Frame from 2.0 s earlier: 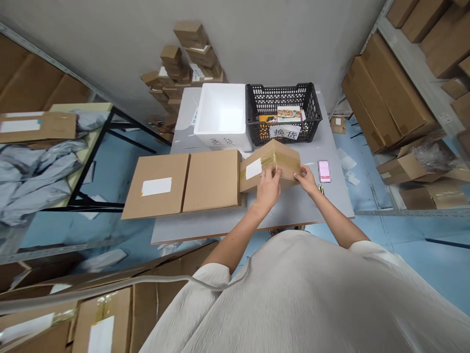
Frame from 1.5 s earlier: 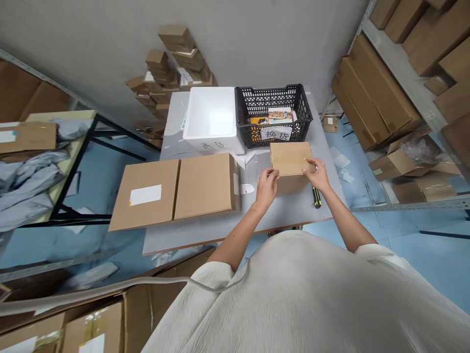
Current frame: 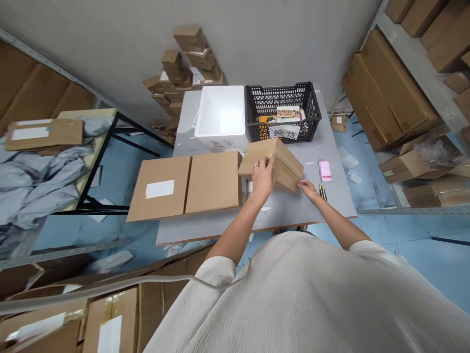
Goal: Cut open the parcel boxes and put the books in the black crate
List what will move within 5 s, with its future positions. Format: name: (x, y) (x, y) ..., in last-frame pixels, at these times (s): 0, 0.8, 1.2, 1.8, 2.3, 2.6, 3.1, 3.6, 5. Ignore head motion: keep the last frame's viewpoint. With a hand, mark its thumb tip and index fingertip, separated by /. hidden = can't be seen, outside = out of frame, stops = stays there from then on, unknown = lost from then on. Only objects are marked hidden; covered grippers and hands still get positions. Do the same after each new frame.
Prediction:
small taped cardboard parcel box: (272, 165) (286, 172) stops
black and yellow utility knife: (323, 193) (323, 193) (323, 193) (323, 193) (333, 188) (343, 184) (352, 157) (269, 177) (237, 188)
left hand: (272, 169)/(276, 156) (264, 183)/(266, 175) (265, 188)/(266, 180) (286, 192)/(290, 184) (283, 193)/(287, 183) (283, 195)/(287, 181) (283, 194)/(289, 183) (278, 195)/(282, 183) (278, 198)/(283, 184)
right hand: (297, 183)/(300, 183) (308, 182)/(309, 178) (310, 180)/(310, 177) (322, 194)/(327, 193) (320, 201)/(323, 198) (326, 196)/(329, 198) (328, 174)/(325, 174) (297, 172)/(300, 173) (279, 175)/(276, 174)

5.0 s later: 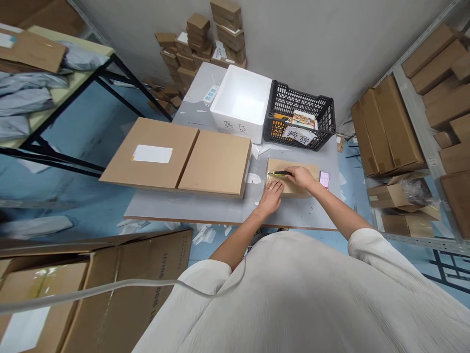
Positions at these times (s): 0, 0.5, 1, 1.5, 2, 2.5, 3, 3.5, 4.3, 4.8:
black and yellow utility knife: (281, 174) (283, 174) (292, 175) (300, 175) (319, 177) (328, 178) (333, 178) (327, 179) (325, 182) (326, 187)
left hand: (277, 198)/(286, 185) (277, 197)/(285, 184) (278, 196)/(284, 184) (284, 192)/(285, 182) (283, 189)/(284, 181) (282, 188)/(282, 179) (302, 191)/(304, 180) (301, 195)/(303, 180) stops
right hand: (286, 175)/(283, 174) (284, 178)/(284, 175) (294, 176)/(294, 176) (303, 177)/(302, 177) (320, 179)/(319, 180) (332, 180)/(330, 181) (334, 181)/(331, 179) (328, 181)/(325, 180) (325, 184)/(321, 186) (325, 188)/(321, 189)

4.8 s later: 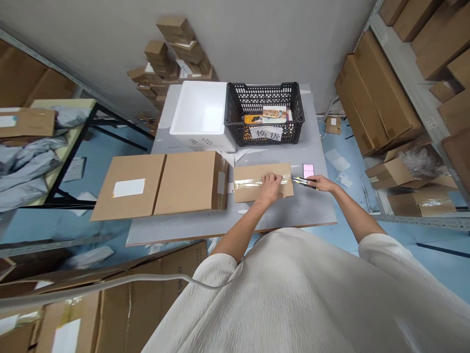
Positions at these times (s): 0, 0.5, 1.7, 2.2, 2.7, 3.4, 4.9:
black and yellow utility knife: (305, 182) (306, 184) (303, 179) (301, 180) (301, 179) (314, 168) (283, 173)
left hand: (282, 197)/(281, 181) (282, 198)/(282, 183) (276, 178)/(277, 168) (276, 176)/(274, 163) (277, 176)/(275, 165) (276, 177)/(275, 166) (251, 183)/(256, 178)
right hand: (304, 183)/(304, 184) (306, 186)/(304, 185) (304, 184)/(301, 177) (302, 185)/(299, 177) (301, 183)/(299, 176) (312, 173)/(311, 166) (283, 179)/(285, 176)

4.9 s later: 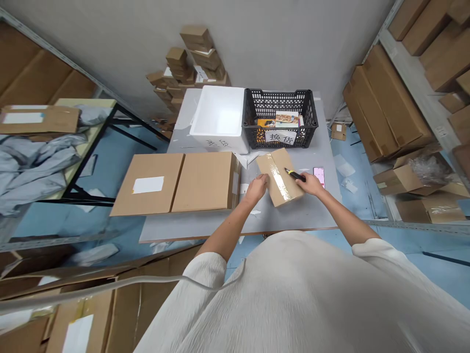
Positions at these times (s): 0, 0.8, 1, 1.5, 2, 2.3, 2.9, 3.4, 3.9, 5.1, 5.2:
small taped cardboard parcel box: (280, 176) (277, 181) (276, 181) (274, 178) (273, 180) stops
black and yellow utility knife: (296, 176) (281, 159) (285, 158) (299, 174) (308, 174) (311, 176) (309, 179) (309, 183) (309, 185) stops
left hand: (265, 184)/(269, 179) (295, 194)/(281, 176) (292, 199)/(282, 176) (275, 198)/(284, 175) (282, 196)/(285, 177) (290, 193)/(293, 179) (288, 198)/(293, 181) (288, 199)/(293, 183) (288, 198)/(293, 182) (288, 181)/(289, 168) (288, 181)/(288, 168)
right hand: (296, 181)/(298, 179) (283, 164)/(284, 161) (287, 164)/(289, 161) (299, 179)/(301, 177) (309, 175)/(309, 180) (310, 175)/(313, 179) (315, 179)/(311, 179) (311, 185)/(312, 187) (311, 187)/(311, 188) (313, 191)/(310, 183) (312, 190)/(310, 183)

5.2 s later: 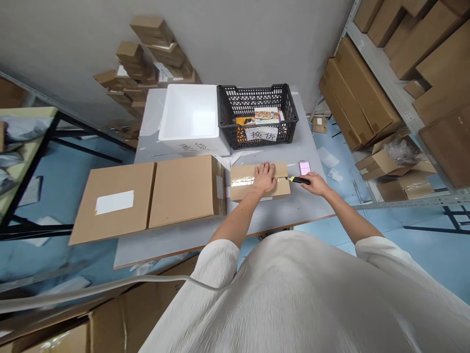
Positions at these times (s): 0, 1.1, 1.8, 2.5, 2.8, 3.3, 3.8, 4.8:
small taped cardboard parcel box: (260, 181) (259, 182) (259, 181) (260, 181) (260, 180) (267, 188) (268, 188) (269, 179)
black and yellow utility knife: (299, 180) (304, 175) (304, 177) (301, 184) (288, 187) (298, 174) (297, 172) (296, 177)
left hand: (275, 178)/(274, 165) (275, 178)/(273, 166) (269, 194)/(265, 177) (264, 198)/(260, 180) (255, 198)/(248, 180) (259, 194)/(253, 185) (254, 177)/(249, 173) (249, 188)/(242, 182)
right hand: (300, 184)/(297, 178) (304, 180)/(303, 172) (302, 182)/(303, 176) (299, 189)/(301, 183) (287, 192)/(287, 186) (296, 180)/(297, 175) (295, 177)/(297, 174) (294, 184)/(297, 180)

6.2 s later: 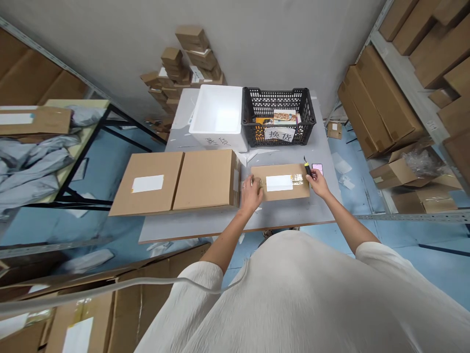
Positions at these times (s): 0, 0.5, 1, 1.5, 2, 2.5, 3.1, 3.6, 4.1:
small taped cardboard parcel box: (280, 182) (279, 172) stops
black and yellow utility knife: (308, 171) (304, 170) (289, 162) (267, 167) (263, 167) (265, 168) (264, 168) (265, 168) (270, 168)
left hand: (260, 189)/(260, 180) (268, 189)/(268, 178) (271, 184)/(272, 177) (268, 187)/(272, 178) stops
right hand: (305, 175)/(308, 171) (302, 175)/(304, 171) (292, 163)/(290, 165) (269, 171)/(270, 169) (265, 171)/(267, 168) (266, 171)/(268, 169) (265, 170)/(268, 169) (267, 170)/(267, 169) (272, 168)/(273, 169)

